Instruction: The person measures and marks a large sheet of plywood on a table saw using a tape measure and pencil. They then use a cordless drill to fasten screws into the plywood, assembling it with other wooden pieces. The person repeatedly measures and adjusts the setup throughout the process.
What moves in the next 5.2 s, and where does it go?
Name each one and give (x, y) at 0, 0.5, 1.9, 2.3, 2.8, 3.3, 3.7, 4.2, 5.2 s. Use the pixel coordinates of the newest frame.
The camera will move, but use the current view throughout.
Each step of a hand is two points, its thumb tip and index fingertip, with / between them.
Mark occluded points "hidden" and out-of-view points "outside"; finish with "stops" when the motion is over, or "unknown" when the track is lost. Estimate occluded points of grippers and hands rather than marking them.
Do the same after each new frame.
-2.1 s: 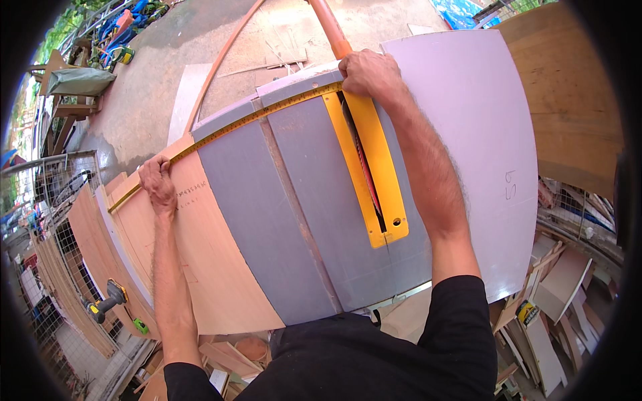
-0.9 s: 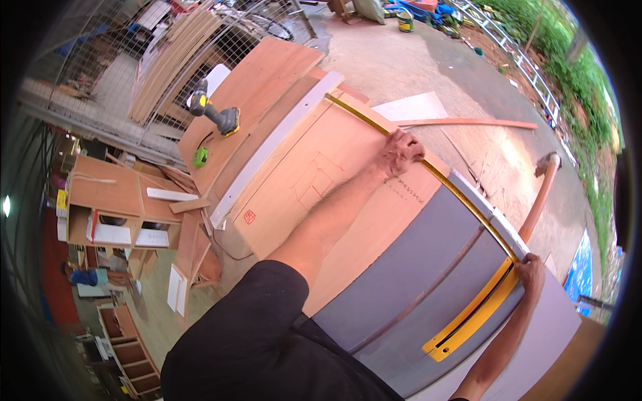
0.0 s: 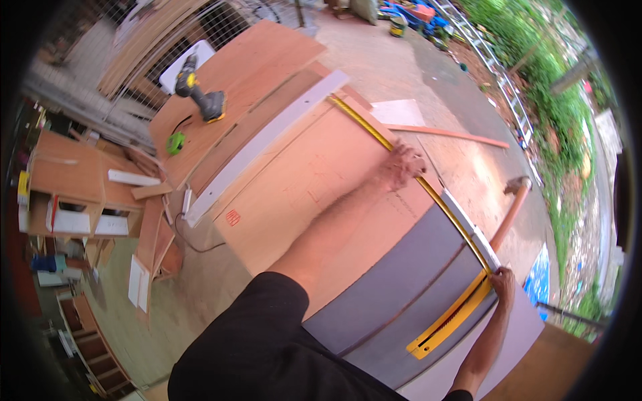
gray tape measure with yellow blade: (494, 276) (493, 275) (494, 276) (496, 275) (496, 276) (491, 274) (490, 274) (513, 303) (342, 286)
left hand: (420, 175)/(421, 170) (406, 167)/(411, 163) (408, 156)/(407, 145) (348, 107)/(326, 92) (341, 106)/(323, 87) (341, 106)/(318, 81) (363, 128)/(350, 102) (264, 177)/(246, 164) (219, 137)/(218, 131)
right hand: (492, 278)/(495, 278) (486, 276)/(487, 271) (483, 266)/(489, 266) (488, 276)/(492, 273) (487, 278)/(492, 272) (488, 279)/(491, 275) (488, 275)/(492, 271) (507, 298)/(525, 281) (342, 269)/(367, 266)

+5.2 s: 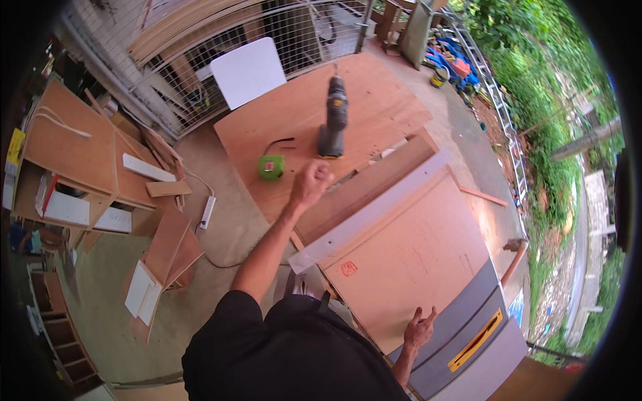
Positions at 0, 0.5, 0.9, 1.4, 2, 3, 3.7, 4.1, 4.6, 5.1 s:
gray tape measure with yellow blade: (421, 323) (334, 212) (291, 190) stops
black and yellow cordless drill: (334, 118) (334, 118) (334, 118) (373, 121) (471, 194) (463, 179) (463, 176) (464, 177) (467, 174) (469, 172)
left hand: (330, 177)/(325, 168) (317, 220)/(316, 196) (311, 206)/(292, 179) (301, 201)/(289, 178) (403, 211)/(407, 183) (412, 197)/(421, 173) (416, 196)/(415, 168) (417, 194)/(415, 170) (425, 181)/(425, 172) (424, 180)/(424, 174)
right hand: (419, 309)/(435, 307) (335, 203)/(342, 200) (333, 156)/(352, 149) (361, 116)/(368, 116) (459, 196)/(462, 195) (454, 182)/(456, 185) (454, 179)/(456, 180) (454, 179)/(457, 180) (457, 177)/(460, 180) (460, 179)/(462, 178)

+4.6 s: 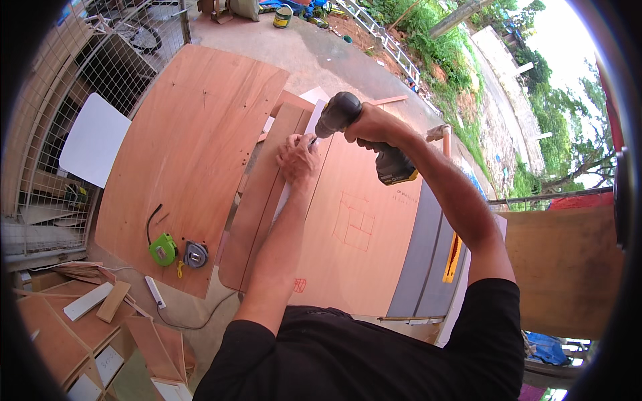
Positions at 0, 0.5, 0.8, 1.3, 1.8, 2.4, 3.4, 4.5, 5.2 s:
black and yellow cordless drill: (361, 130) (362, 128) (362, 127) (372, 115) (368, 108) (367, 104) (370, 108) (397, 188) (396, 189)
long white wooden strip: (283, 198) (283, 198) (283, 198) (283, 198) (283, 198) (283, 198) (283, 198) (291, 175) (283, 194)
left hand: (315, 146)/(310, 138) (314, 145)/(309, 139) (314, 145)/(309, 141) (321, 130)/(315, 128) (323, 129)/(319, 125) (326, 129)/(320, 125) (326, 133)/(311, 116) (310, 141)/(295, 121) (313, 144)/(296, 118)
right hand: (351, 137)/(354, 136) (354, 138)/(356, 134) (355, 137)/(358, 135) (362, 126)/(365, 124) (360, 118)/(362, 115) (361, 115)/(359, 109) (363, 121)/(363, 116) (379, 190)/(383, 188) (377, 191)/(380, 189)

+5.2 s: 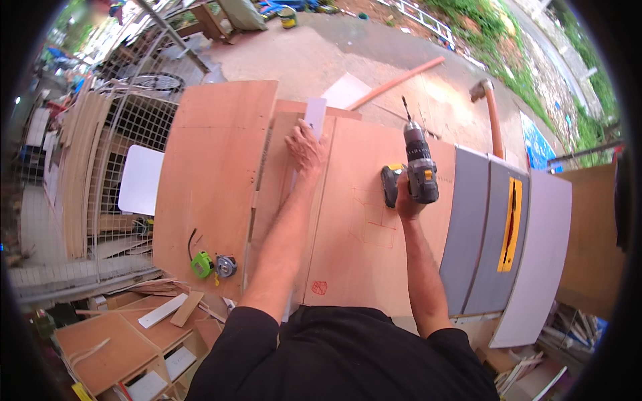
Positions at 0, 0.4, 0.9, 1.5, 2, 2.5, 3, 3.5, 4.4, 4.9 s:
gray tape measure with yellow blade: (225, 266) (225, 266) (233, 261) (243, 256) (376, 260) (438, 288) (530, 231) (546, 195) (529, 188) (524, 186)
black and yellow cordless drill: (415, 170) (417, 163) (212, 203) (202, 217) stops
long white wooden strip: (296, 180) (296, 180) (296, 180) (296, 180) (296, 180) (296, 180) (296, 180) (296, 180) (277, 193) (276, 116)
left hand: (325, 138)/(299, 119) (265, 236)/(235, 227) (251, 243)/(222, 238) (245, 250)/(234, 237) (361, 246)/(364, 245) (433, 275)/(425, 274) (374, 190)/(377, 188) (315, 126)/(312, 126) (301, 135)/(291, 114) (282, 125)/(269, 114)
right hand: (400, 175)/(403, 172) (407, 156)/(411, 147) (216, 199)/(220, 190) (244, 222)/(245, 198) (368, 272)/(373, 250) (438, 298)/(434, 279) (521, 237)/(517, 224) (533, 194)/(532, 189) (526, 188)/(527, 187) (522, 186)/(521, 185)

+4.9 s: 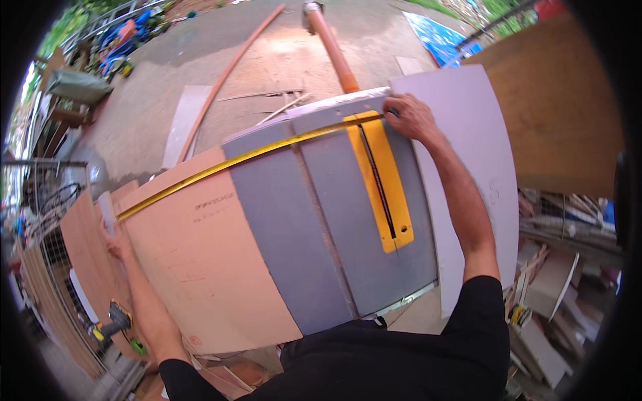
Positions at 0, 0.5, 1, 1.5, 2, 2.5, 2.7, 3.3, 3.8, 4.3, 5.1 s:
gray tape measure with yellow blade: (392, 112) (376, 113) (369, 115) stops
right hand: (390, 114)/(389, 112) (375, 113)/(371, 111) (367, 114)/(366, 114) (368, 114)/(363, 111) (366, 112)/(364, 113) (367, 115)/(363, 112) (366, 115)/(364, 114) stops

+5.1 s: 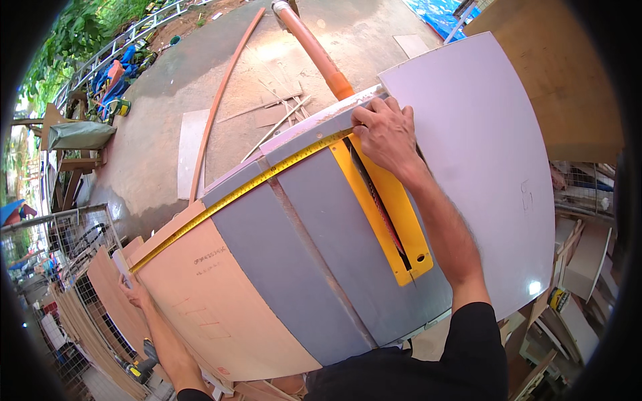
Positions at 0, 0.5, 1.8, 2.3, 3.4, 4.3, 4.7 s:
gray tape measure with yellow blade: (360, 129) (360, 130) (358, 131) (357, 131) (357, 130) (370, 125) (372, 122)
left hand: (128, 272)/(121, 273) (128, 273)/(121, 274) (126, 274)/(119, 274) (126, 273)/(119, 274) (126, 273)/(120, 273) (135, 279)/(126, 273) (138, 280)/(126, 270)
right hand: (360, 126)/(360, 127) (361, 127)/(359, 127) (359, 129)/(359, 128) (359, 129)/(359, 128) (358, 130)/(359, 128) (368, 125)/(368, 123) (373, 123)/(372, 119)

